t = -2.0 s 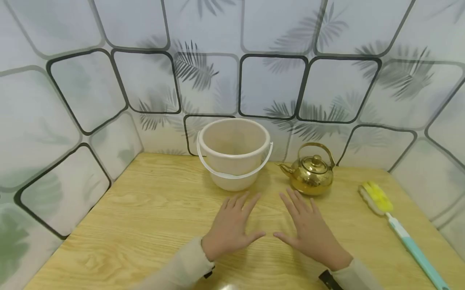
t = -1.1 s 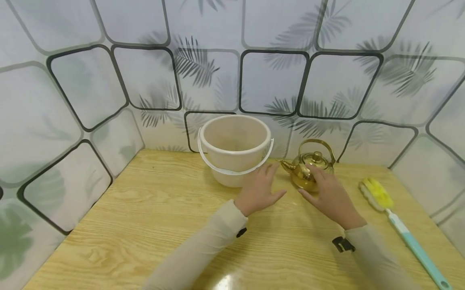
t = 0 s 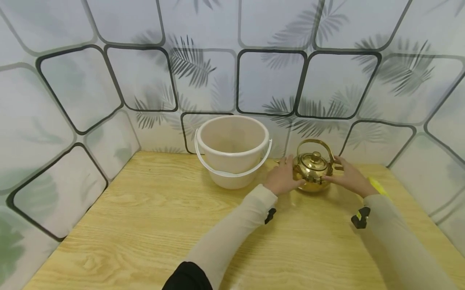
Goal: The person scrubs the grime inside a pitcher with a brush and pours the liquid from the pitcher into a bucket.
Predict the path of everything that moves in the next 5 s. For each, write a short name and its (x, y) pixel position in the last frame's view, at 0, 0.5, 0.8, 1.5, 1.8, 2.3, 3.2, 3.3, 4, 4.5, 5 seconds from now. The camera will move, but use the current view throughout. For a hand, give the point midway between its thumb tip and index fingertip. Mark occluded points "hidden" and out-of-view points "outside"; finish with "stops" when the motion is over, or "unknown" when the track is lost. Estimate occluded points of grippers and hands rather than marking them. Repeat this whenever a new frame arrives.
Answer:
gold metal teapot: (312, 172) (313, 171) (313, 172) (315, 172) (315, 172) (309, 183) (297, 208) stops
gold teapot lid with knob: (314, 161) (314, 161) (315, 162) (316, 162) (317, 162) (310, 172) (299, 196) stops
left hand: (298, 167) (301, 168) (300, 169) (301, 169) (302, 169) (295, 181) (283, 205) (282, 206) (279, 207) (275, 201) (283, 189)
right hand: (328, 166) (321, 170) (321, 171) (323, 172) (324, 172) (318, 184) (308, 207) (306, 208) (306, 207) (316, 193) (316, 192)

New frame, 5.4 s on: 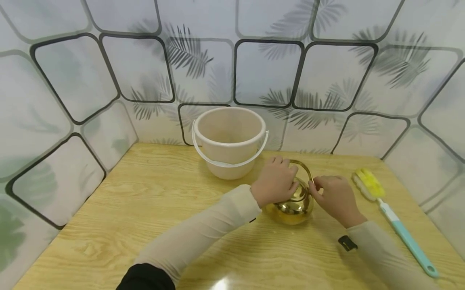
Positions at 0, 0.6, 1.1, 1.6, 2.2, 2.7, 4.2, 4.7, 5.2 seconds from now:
gold teapot lid with knob: (295, 188) (295, 189) (294, 189) (294, 188) (297, 182) (292, 180) (212, 182) (181, 183) (165, 184)
left hand: (293, 178) (295, 182) (295, 182) (296, 181) (299, 173) (292, 172) (211, 179) (180, 182) (165, 183)

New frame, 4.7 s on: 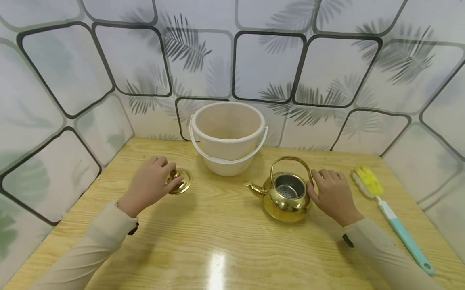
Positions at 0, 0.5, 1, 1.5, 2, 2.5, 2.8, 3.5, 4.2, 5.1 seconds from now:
gold teapot lid with knob: (178, 180) (162, 181) (157, 186) (156, 191) (157, 192) (158, 193) (158, 193) (159, 193) hidden (158, 193)
left hand: (177, 179) (161, 180) (157, 183) (156, 188) (156, 190) (157, 191) (157, 191) (163, 186) (186, 178) (268, 192)

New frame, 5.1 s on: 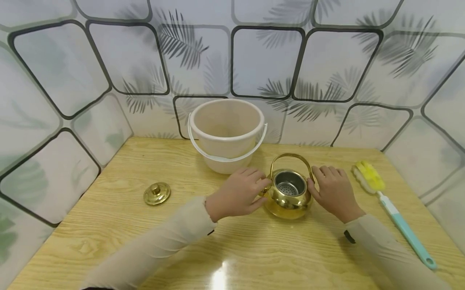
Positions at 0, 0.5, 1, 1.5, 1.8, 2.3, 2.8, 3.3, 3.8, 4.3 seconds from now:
left hand: (268, 190) (296, 196) (299, 198) (298, 201) (298, 202) (298, 202) (295, 197) (295, 194) (297, 192) (298, 190)

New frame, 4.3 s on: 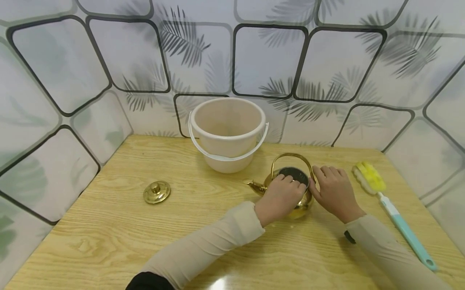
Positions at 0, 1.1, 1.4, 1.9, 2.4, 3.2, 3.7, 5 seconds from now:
steel tea strainer basket: (293, 178) (292, 170) (287, 172) (267, 174) (240, 173) (205, 173) (194, 175) (185, 180)
left hand: (300, 190) (300, 183) (293, 187) (270, 189) (243, 187) (210, 186) (201, 185) (191, 187)

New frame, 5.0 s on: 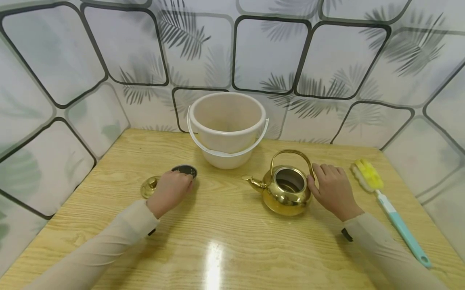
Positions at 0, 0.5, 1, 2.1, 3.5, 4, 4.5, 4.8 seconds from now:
left hand: (189, 184) (187, 185) (185, 185) (188, 186) (249, 169) (270, 170) stops

